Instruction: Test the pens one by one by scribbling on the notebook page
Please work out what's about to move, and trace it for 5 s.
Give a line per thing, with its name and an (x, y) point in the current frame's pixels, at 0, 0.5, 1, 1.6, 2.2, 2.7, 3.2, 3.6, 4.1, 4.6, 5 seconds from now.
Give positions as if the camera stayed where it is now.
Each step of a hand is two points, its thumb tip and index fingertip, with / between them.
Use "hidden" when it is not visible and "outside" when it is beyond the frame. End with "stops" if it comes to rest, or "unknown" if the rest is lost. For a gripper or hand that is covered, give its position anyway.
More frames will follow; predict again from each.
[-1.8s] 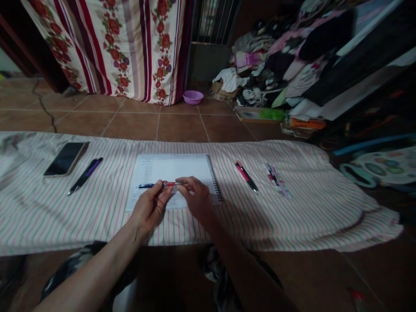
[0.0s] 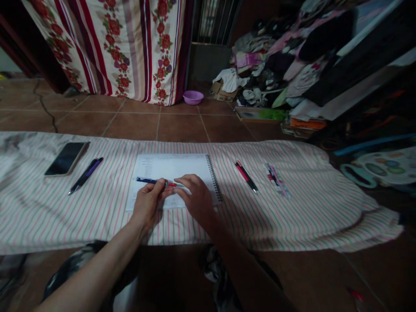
blue patterned pen: (158, 182) (172, 176) (199, 168) (216, 177) (220, 179) (223, 177) (257, 177) (288, 176) (266, 172) (250, 174) (250, 174)
left hand: (165, 180)/(166, 185) (172, 183)/(172, 173) (167, 187)/(168, 185) (177, 207)/(184, 201) (179, 208)/(185, 205) stops
right hand: (176, 187)/(174, 183) (182, 185)/(178, 181) (191, 175)/(188, 175) (198, 181)/(198, 182) (205, 181)/(204, 181) (208, 182)/(207, 187) unknown

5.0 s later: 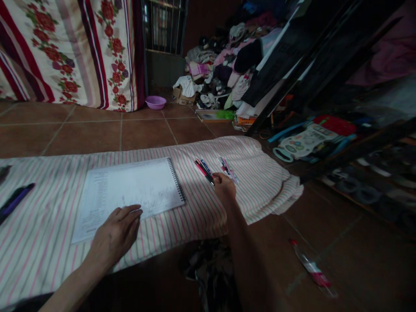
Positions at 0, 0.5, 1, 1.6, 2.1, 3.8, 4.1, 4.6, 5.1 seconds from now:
blue patterned pen: (207, 169) (206, 169) (205, 167) (204, 168) (204, 169) (198, 169) stops
black pen: (9, 202) (9, 202) (9, 202) (9, 202) (9, 202) (9, 202) (9, 202) outside outside
left hand: (138, 220)/(143, 214) (139, 220)/(143, 214) (138, 221)/(143, 214) (138, 221)/(142, 214) (138, 221)/(143, 214) (135, 218)/(140, 211) (116, 209)/(124, 202) outside/(4, 213) outside
right hand: (217, 179)/(213, 175) (217, 178)/(213, 175) (212, 179)/(211, 176) (213, 177)/(210, 173) (213, 178)/(210, 173) (199, 167)/(195, 163) (157, 180)/(154, 176) (136, 186)/(133, 183) (131, 184)/(129, 182)

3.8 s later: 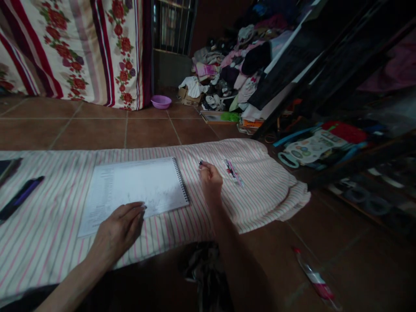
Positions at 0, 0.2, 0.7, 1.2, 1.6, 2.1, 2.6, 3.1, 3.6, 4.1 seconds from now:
black pen: (17, 198) (17, 198) (4, 196) (8, 199) (5, 200) outside (38, 180) (105, 182) (109, 184) (118, 187)
left hand: (141, 216)/(146, 209) (123, 205)/(131, 199) (11, 208)/(18, 202) outside/(3, 206) (2, 215)/(4, 206) outside (61, 185)/(58, 180) (120, 186)/(118, 182) (128, 187)/(125, 180) (128, 186)/(128, 179)
right hand: (206, 169)/(202, 164) (164, 179)/(161, 175) (143, 184)/(140, 181) (138, 182)/(136, 179) (140, 182)/(137, 179) (143, 181)/(140, 178) (142, 182)/(139, 180) (135, 187)/(136, 180) (136, 181)/(135, 180) (145, 176)/(145, 174)

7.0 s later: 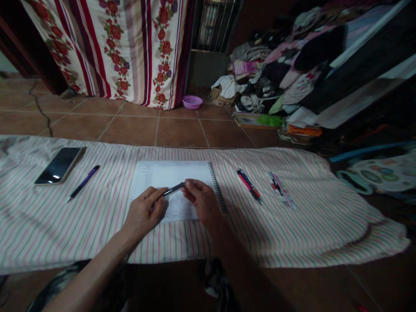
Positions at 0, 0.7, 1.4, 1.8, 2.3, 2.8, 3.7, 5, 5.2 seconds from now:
right hand: (186, 182)/(186, 182) (185, 185)/(184, 184) (187, 182)/(186, 188) (186, 184)/(186, 188) (188, 183)/(185, 186) (188, 185)/(186, 188) (187, 186)/(186, 191) (192, 182)/(189, 182) (195, 183)/(191, 182)

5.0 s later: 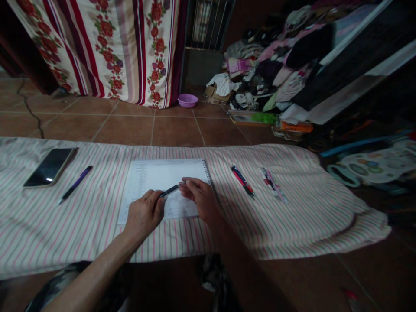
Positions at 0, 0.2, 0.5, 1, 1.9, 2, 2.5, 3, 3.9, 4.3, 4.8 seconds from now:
small pen tip cone: hidden (187, 182) (192, 182) (197, 185) (205, 187) stops
left hand: (163, 198)/(163, 194) (163, 198)/(163, 195) (163, 199)/(162, 195) (165, 199)/(163, 195) (167, 201)/(165, 196) (167, 201)/(166, 195) (167, 201)/(165, 195) (167, 201)/(165, 195) (167, 203)/(167, 196) (165, 203)/(165, 197) (159, 206)/(159, 199)
right hand: (186, 180)/(183, 180) (189, 180)/(185, 179) (193, 181)/(190, 180) (197, 184)/(194, 184) (203, 189)/(201, 183) (203, 189)/(200, 183) (203, 189)/(202, 181) (201, 187)/(198, 183) (186, 188)/(185, 191) (191, 185)/(189, 188) (207, 180)/(206, 184)

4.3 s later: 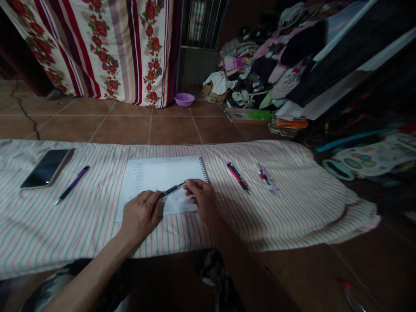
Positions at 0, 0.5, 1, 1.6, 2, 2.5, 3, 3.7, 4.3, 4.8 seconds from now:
black pen: (164, 193) (159, 195) (152, 194) (159, 186) (163, 186) (163, 186) (166, 187) (172, 189) (160, 216) hidden
thin ink refill: (181, 185) (188, 182) (188, 180) (175, 185) (178, 189) (175, 189) (173, 192) (174, 192) (161, 203) (158, 224)
left hand: (162, 200)/(162, 194) (155, 202)/(156, 196) (150, 201)/(149, 194) (157, 192)/(158, 186) (161, 190)/(163, 185) (162, 190)/(163, 185) (163, 193)/(165, 186) (171, 195)/(173, 194) (158, 225)/(164, 217) unknown
right hand: (186, 181)/(185, 184) (202, 176)/(202, 180) (195, 178)/(194, 180) (185, 188)/(182, 188) (183, 191)/(180, 187) (180, 186)/(180, 181) (176, 185)/(176, 187) (178, 183)/(177, 186) (166, 211)/(168, 206) unknown

